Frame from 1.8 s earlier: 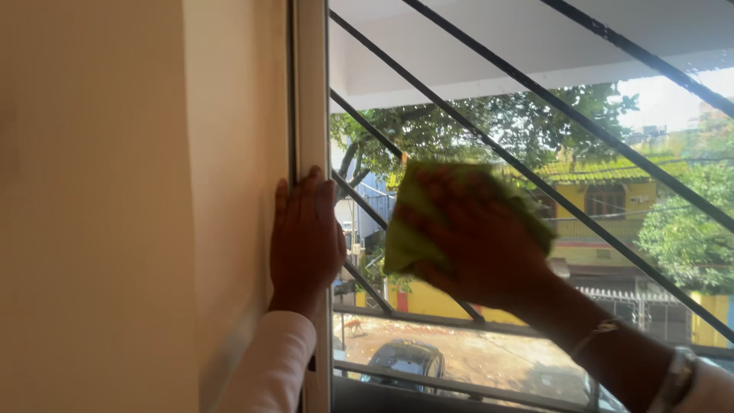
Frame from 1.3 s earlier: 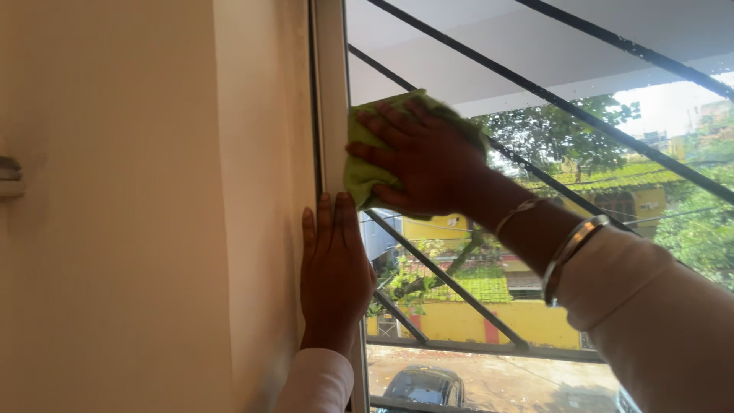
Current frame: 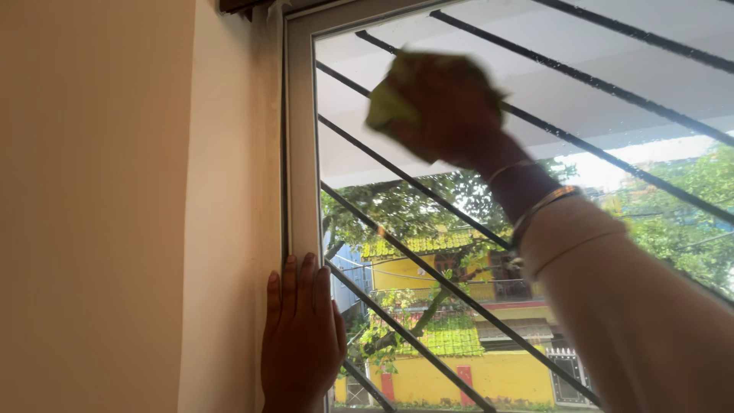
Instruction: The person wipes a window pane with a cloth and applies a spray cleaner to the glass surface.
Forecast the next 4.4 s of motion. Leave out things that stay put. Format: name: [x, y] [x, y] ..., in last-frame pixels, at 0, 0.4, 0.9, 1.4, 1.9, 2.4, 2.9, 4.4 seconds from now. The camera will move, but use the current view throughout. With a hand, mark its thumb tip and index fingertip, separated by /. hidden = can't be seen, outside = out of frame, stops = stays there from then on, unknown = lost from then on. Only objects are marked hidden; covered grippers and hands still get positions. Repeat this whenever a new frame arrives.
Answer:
green cleaning cloth: [430, 101] [367, 217] [433, 55] [376, 99] [386, 184] [415, 219] [466, 231] outside
left hand: [330, 301]/[320, 268] [330, 305]/[314, 267] [339, 305]/[317, 260] [343, 307]/[317, 257] [334, 306]/[312, 261] [324, 306]/[305, 261] [314, 301]/[296, 262] [492, 225]/[481, 209]
right hand: [388, 129]/[396, 78] [335, 264]/[314, 215] [389, 62]/[417, 16] [340, 117]/[347, 76] [360, 214]/[349, 172] [381, 257]/[374, 199] [431, 267]/[425, 211] outside

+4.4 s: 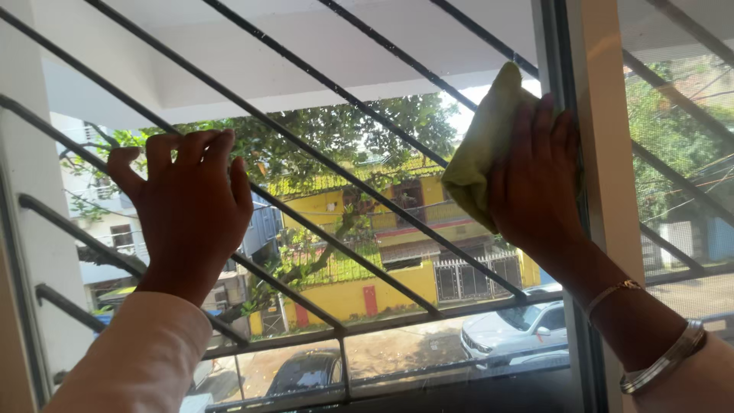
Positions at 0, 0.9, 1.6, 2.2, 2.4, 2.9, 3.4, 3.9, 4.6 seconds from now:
green cleaning cloth: [499, 149] [427, 63] outside outside outside [271, 11] [303, 49] [339, 200] [460, 151]
left hand: [234, 161]/[224, 145] [256, 123]/[232, 122] [217, 118]/[182, 64] [212, 128]/[185, 91] [210, 130]/[184, 91] [217, 120]/[177, 73] [208, 131]/[176, 100] [217, 127]/[172, 96] [215, 129]/[160, 103]
right hand: [497, 159]/[533, 102] [386, 101]/[402, 39] outside outside [333, 25]/outside [244, 60]/outside [284, 95]/[260, 28] [330, 246]/[297, 189] [430, 191]/[429, 123]

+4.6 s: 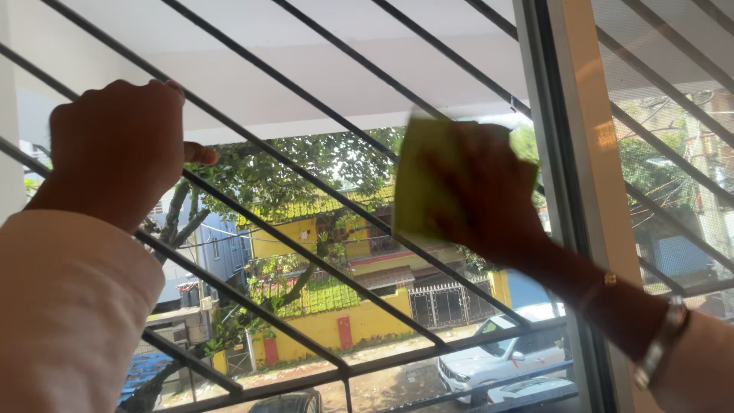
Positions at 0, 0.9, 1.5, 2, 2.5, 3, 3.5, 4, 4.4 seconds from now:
green cleaning cloth: [459, 180] [269, 187] [196, 177] [110, 74] outside [53, 123] [87, 231] [40, 325] [140, 220]
left hand: [211, 155]/[153, 128] [43, 153]/[38, 126] outside outside outside outside outside [33, 228]/[34, 181] [147, 268]/[141, 199]
right hand: [429, 218]/[429, 153] [243, 242]/[217, 171] [175, 225]/[148, 151] [77, 116]/[55, 41] outside [62, 174]/outside [96, 264]/[8, 232] [20, 369]/outside [131, 287]/[108, 222]

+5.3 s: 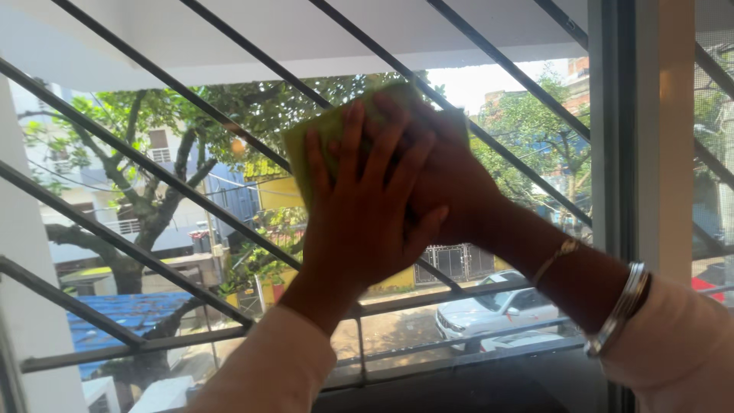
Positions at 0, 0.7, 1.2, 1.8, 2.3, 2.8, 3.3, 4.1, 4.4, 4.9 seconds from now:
green cleaning cloth: [373, 155] [508, 74] [551, 84] [578, 353] [501, 330] [421, 209] [355, 250] [124, 373] [97, 351] outside
left hand: [444, 201]/[428, 132] [551, 128]/[539, 61] [568, 104]/[550, 54] outside/[568, 347] [278, 402]/[245, 345] outside outside outside [103, 407]/[87, 326] outside
right hand: [371, 204]/[345, 136] [492, 130]/[488, 59] [548, 105]/[555, 48] [546, 375]/[570, 313] [460, 359]/[480, 291] [383, 235]/[410, 168] [324, 296]/[309, 215] outside/[61, 339] [121, 389]/[97, 324] outside

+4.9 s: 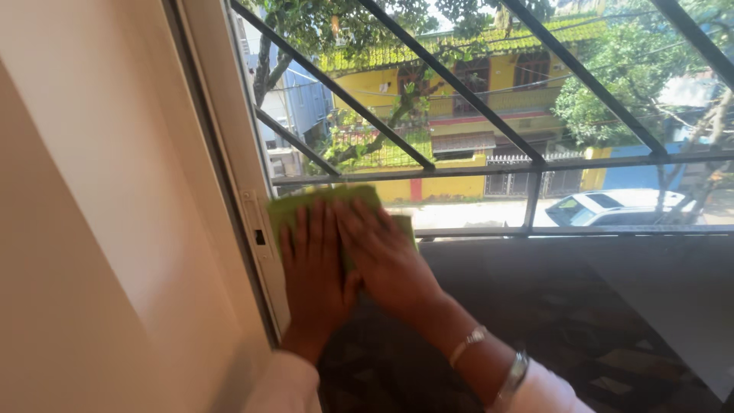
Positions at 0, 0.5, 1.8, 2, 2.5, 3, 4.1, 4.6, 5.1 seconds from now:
green cleaning cloth: [335, 229] [391, 288] [654, 298] [727, 233] [714, 288] [585, 257] [356, 190] [329, 255] [328, 350]
left hand: [361, 261]/[328, 208] [420, 317]/[388, 269] [674, 327]/[670, 277] outside outside [591, 318]/[580, 269] [359, 254]/[338, 203] [331, 308]/[313, 258] [346, 390]/[318, 353]
right hand: [356, 263]/[340, 217] [411, 314]/[401, 274] [666, 314]/[681, 269] [701, 244]/outside [684, 296]/[721, 262] [563, 272]/[577, 233] [343, 212]/[343, 168] [315, 265]/[316, 226] [319, 363]/[307, 334]

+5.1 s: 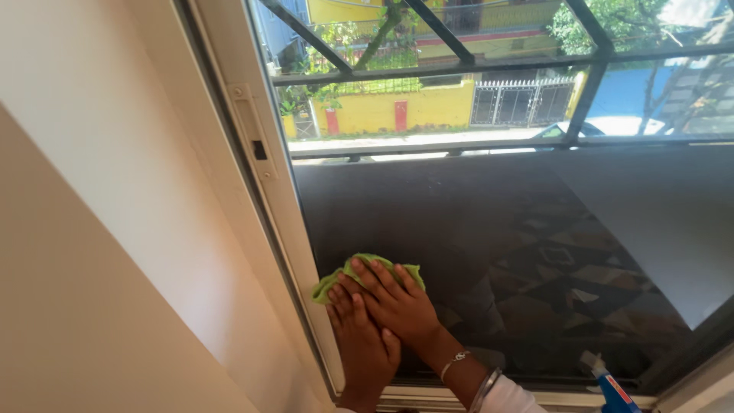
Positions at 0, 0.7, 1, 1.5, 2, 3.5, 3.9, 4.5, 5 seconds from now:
green cleaning cloth: [365, 281] [478, 255] [552, 156] [619, 220] [617, 280] [729, 318] [693, 357] [667, 352] [668, 339]
spray bottle with blue nozzle: [615, 395] [615, 395] [615, 395] [615, 395] [615, 395] [621, 412] [623, 410] outside outside
left hand: [387, 320]/[354, 284] [490, 298]/[472, 256] [557, 228]/[547, 174] [639, 273]/[628, 224] [655, 326]/[620, 284] outside/[579, 372] outside/[611, 382] outside/[616, 386] outside/[616, 392]
right hand: [355, 294]/[343, 265] [461, 267]/[463, 232] [526, 188]/[541, 140] [598, 232]/[616, 191] [601, 299]/[601, 267] [692, 315]/outside [674, 358]/[723, 336] [664, 343]/[695, 343] [732, 338]/[653, 321]

